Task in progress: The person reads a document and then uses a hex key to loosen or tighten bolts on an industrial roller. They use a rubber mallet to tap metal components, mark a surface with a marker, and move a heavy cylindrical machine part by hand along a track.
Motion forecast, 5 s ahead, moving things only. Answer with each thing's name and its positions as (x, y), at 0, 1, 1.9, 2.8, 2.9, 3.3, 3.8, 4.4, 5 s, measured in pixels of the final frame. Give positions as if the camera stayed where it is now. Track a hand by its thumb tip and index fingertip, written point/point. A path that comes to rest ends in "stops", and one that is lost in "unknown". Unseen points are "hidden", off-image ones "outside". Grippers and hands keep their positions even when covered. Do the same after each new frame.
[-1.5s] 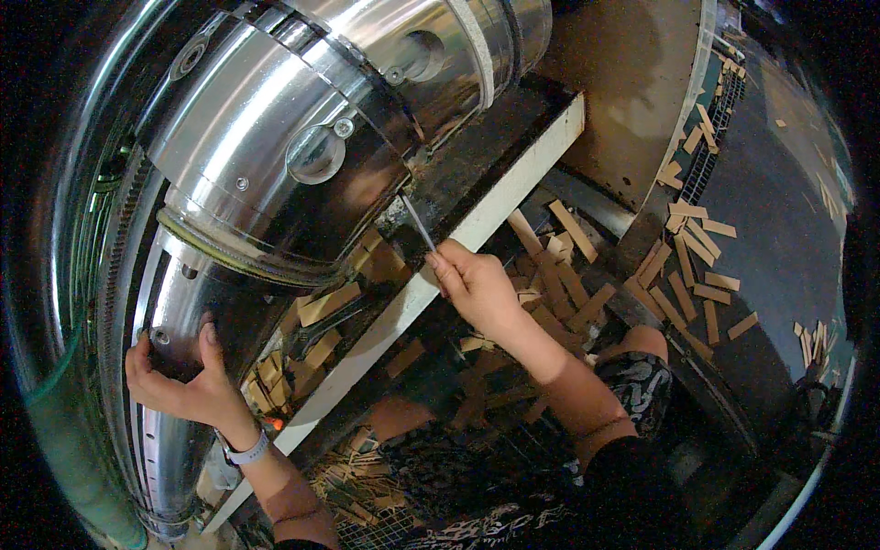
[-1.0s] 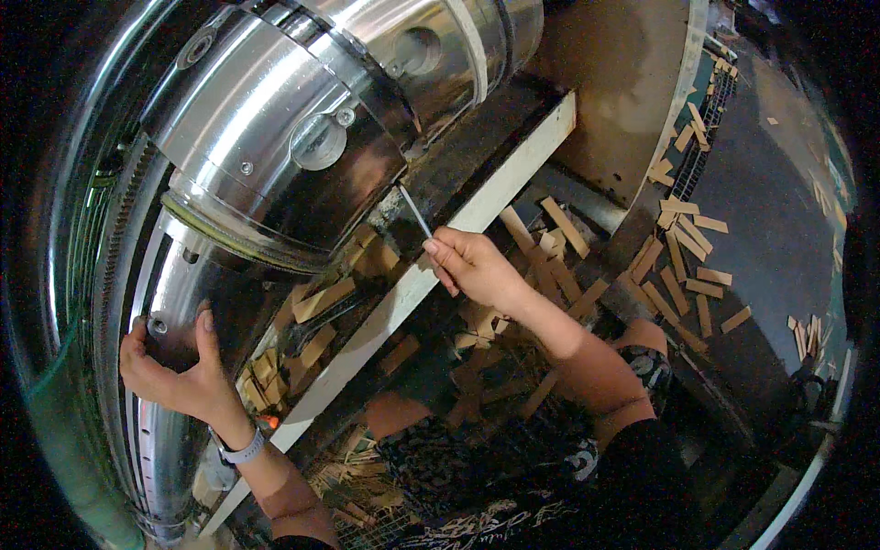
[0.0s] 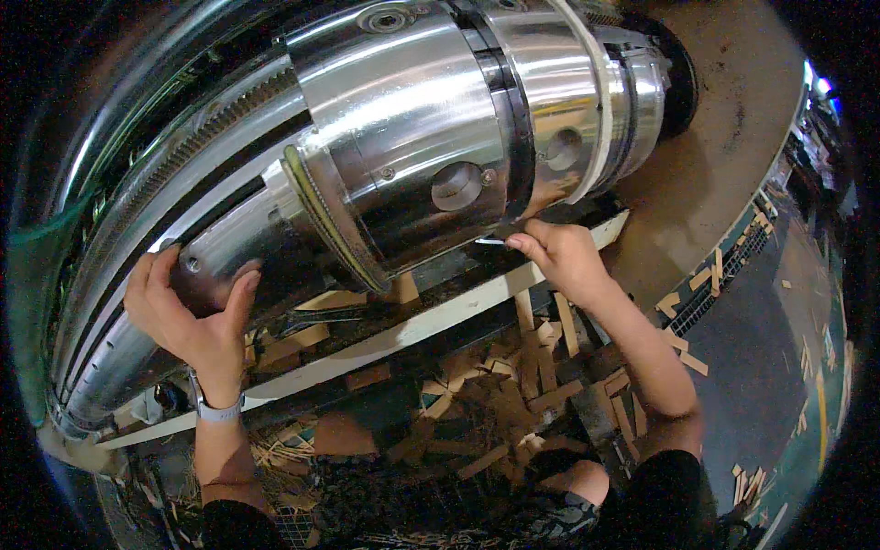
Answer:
silver hex key: (495, 242) (554, 260) (524, 283) (524, 253) (524, 250) (519, 257) (545, 260) (484, 269) (466, 259)
left hand: (240, 266)/(168, 244) (347, 353)/(347, 335) (525, 307)/(534, 269) (530, 254)/(534, 245) (537, 263)/(535, 249) (527, 248)/(527, 242) (530, 281)/(512, 256) (279, 268)/(249, 222) (271, 268)/(248, 222)
right hand: (511, 242)/(534, 248) (511, 249)/(507, 247) (482, 258)/(491, 244) (472, 244)/(479, 230) (472, 245)/(479, 228) (472, 250)/(476, 243) (503, 255)/(506, 235) (480, 257)/(473, 263) (479, 235)/(462, 248)

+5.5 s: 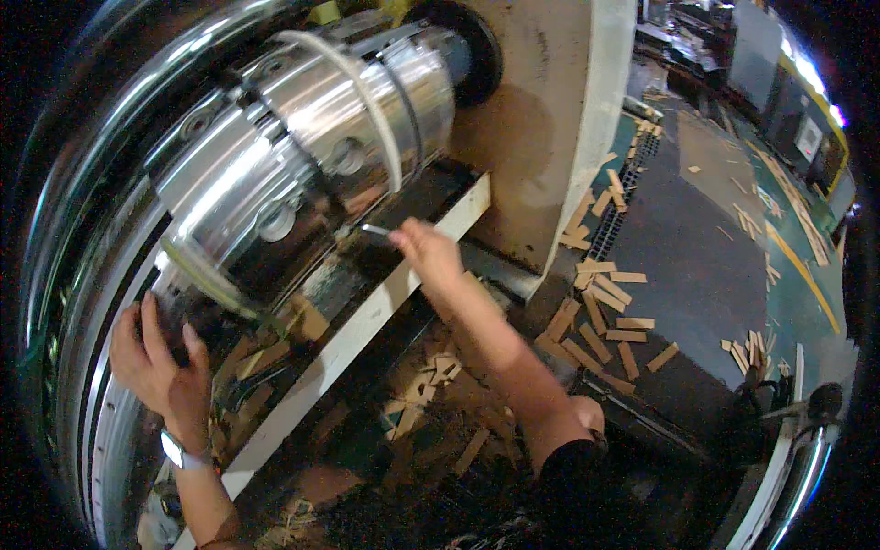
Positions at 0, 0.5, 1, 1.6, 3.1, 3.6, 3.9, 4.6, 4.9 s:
silver hex key: (380, 231) (406, 224) (375, 237) (352, 261) (482, 193) (431, 209) (423, 215) (409, 207) (435, 193)
left hand: (173, 326)/(144, 292) (177, 327)/(146, 292) (176, 327)/(146, 292) (175, 324)/(143, 291) (191, 329)/(157, 297) (188, 335)/(162, 305) (332, 313)/(336, 260) (414, 188)/(414, 171) (428, 195)/(416, 183)
right hand: (391, 238)/(402, 241) (407, 235)/(397, 242) (373, 244)/(360, 261) (368, 233)/(340, 254) (444, 189)/(439, 197) (394, 203)/(402, 219) (379, 208)/(389, 217) (381, 225)/(386, 222) (381, 221)/(389, 216)

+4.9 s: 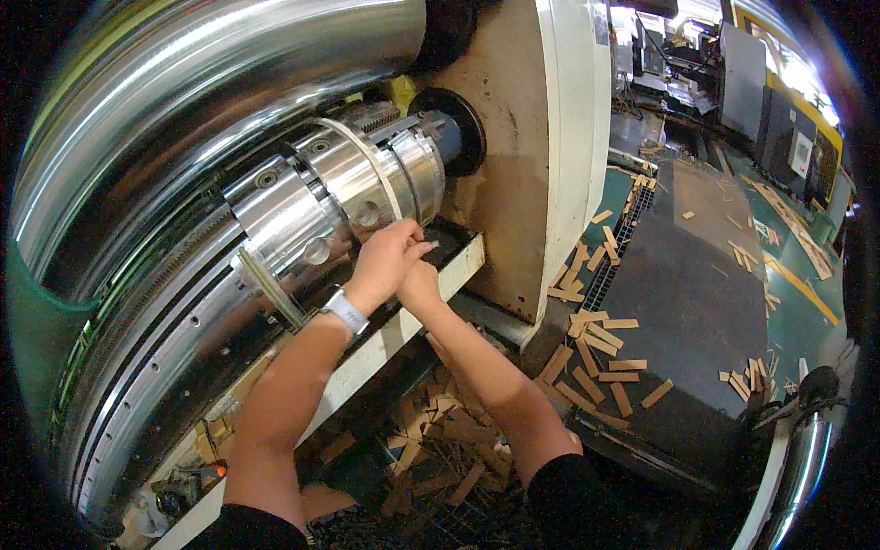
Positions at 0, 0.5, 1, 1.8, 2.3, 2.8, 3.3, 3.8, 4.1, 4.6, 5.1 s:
silver hex key: (430, 245) (428, 252) (416, 244) (414, 257) (404, 268) (407, 265) (410, 262) (413, 259) (401, 259) (377, 259) (396, 288)
steel roller collar with yellow-green ring: (285, 231) (285, 231) (285, 231) (285, 231) (285, 231) (285, 231) (285, 231) (285, 231) (285, 231) (296, 257) (291, 273)
left hand: (423, 244)/(415, 236) (428, 252)/(425, 247) (414, 233)/(424, 241) (411, 259)/(415, 256) (402, 277)/(407, 264) (405, 243)/(411, 237) (412, 244)/(399, 237) (407, 252)/(419, 251) (436, 273)/(426, 260) (328, 226)/(326, 199) unknown
right hand: (390, 267)/(397, 264) (397, 260)/(397, 251) (395, 263)/(397, 256) (385, 270)/(388, 260) (385, 277)/(386, 270) (380, 276)/(384, 265) (376, 278)/(383, 265) (387, 270)/(383, 266) (401, 277)/(399, 260) (352, 256)/(352, 234) (342, 266)/(344, 247)

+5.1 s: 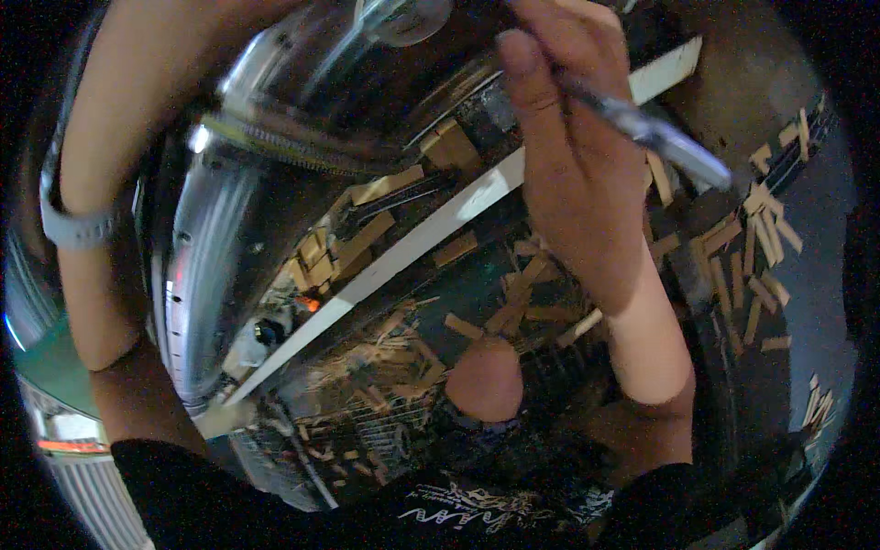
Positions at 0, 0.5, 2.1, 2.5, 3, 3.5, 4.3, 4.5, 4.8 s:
silver hex key: (643, 128) (494, 43) hidden hidden hidden outside (247, 326) (448, 373) (575, 473)
steel roller collar with white ring: hidden hidden hidden hidden outside outside (179, 301) (169, 314) (160, 318)
steel roller collar with yellow-green ring: (344, 69) (299, 39) hidden hidden hidden hidden hidden hidden (160, 367)
right hand: (498, 37)/outside (472, 18)/outside (431, 316)/(448, 284) unknown

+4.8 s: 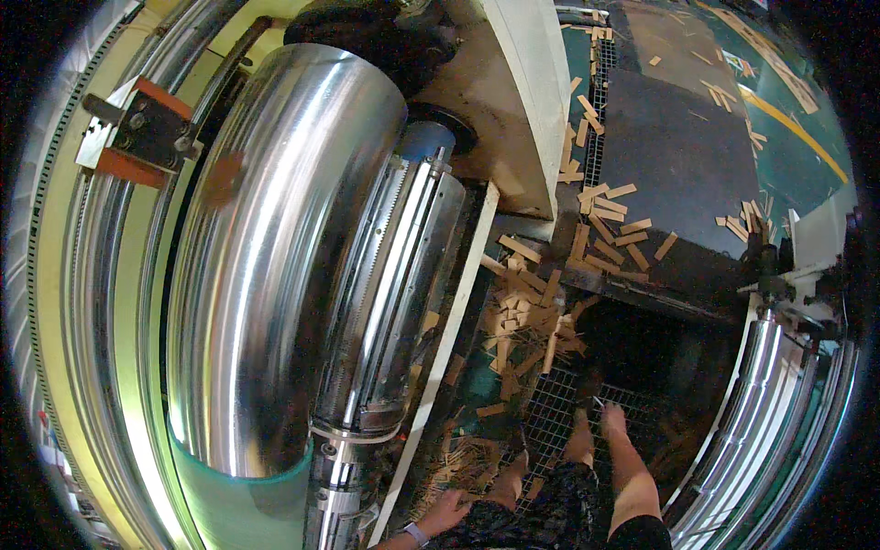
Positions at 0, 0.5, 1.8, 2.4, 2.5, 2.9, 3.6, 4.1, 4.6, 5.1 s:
silver hex key: (600, 401) (472, 208) (453, 177) hidden hidden hidden (541, 432) (613, 367) (625, 362) (614, 383)
left hand: (467, 503)/(464, 492) (462, 519)/(463, 518) (461, 443)/(458, 439) (506, 342)/(490, 333) (531, 331)/(513, 320) (575, 323)/(556, 308) (558, 430)/(559, 429) (624, 378)/(634, 375) (640, 357)/(645, 358) (627, 379)/(623, 386)
right hand: (599, 408)/(603, 407) (474, 226)/(475, 225) (468, 177)/(467, 190) (500, 252)/(497, 250) (527, 283)/(523, 284) (566, 320)/(560, 328) (537, 383)/(534, 369) (436, 370)/(436, 361) (406, 320)/(395, 310) (450, 326)/(437, 310)

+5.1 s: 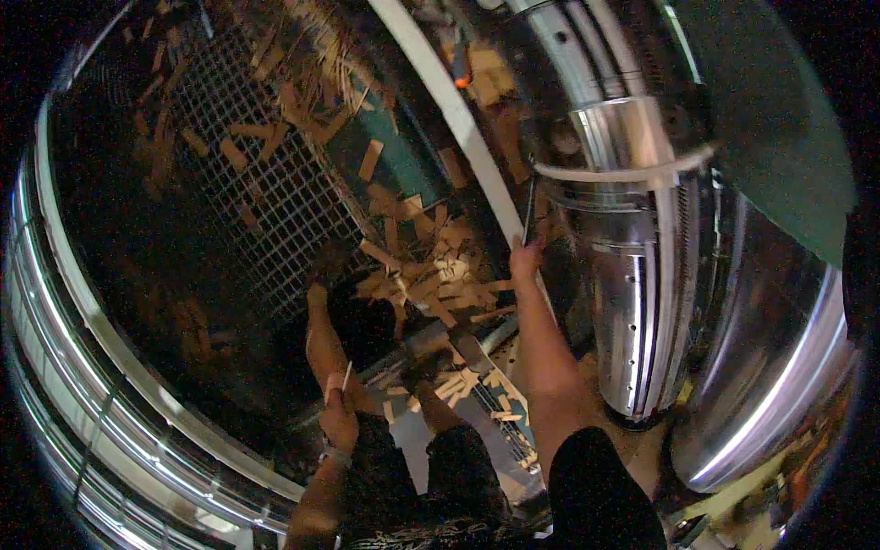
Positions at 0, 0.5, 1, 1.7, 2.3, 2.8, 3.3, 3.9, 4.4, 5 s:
silver hex key: (346, 377) (377, 342) (416, 296) (547, 269) (597, 221) (580, 191) (571, 182) (583, 201) (594, 208) (597, 214)
dark adjustable wrench: (529, 213) (468, 309) (440, 367) (523, 431) (556, 461) (571, 453) (572, 417) (574, 382) (575, 385) (582, 407)
left hand: (346, 397)/(339, 386) (349, 358)/(338, 339) (410, 320)/(401, 322) (521, 277)/(548, 248) (555, 208)/(619, 171) (539, 191)/(608, 162) (533, 180)/(601, 157) (547, 196)/(604, 161) (555, 205)/(609, 162) (554, 209)/(615, 164)
right hand: (515, 235)/(536, 234) (449, 357)/(466, 347) (441, 394)/(443, 395) (516, 453)/(513, 460) (542, 478)/(533, 488) (570, 446)/(555, 459) (572, 410)/(556, 417) (589, 373)/(583, 368) (590, 375)/(583, 374) (586, 395)/(578, 399)

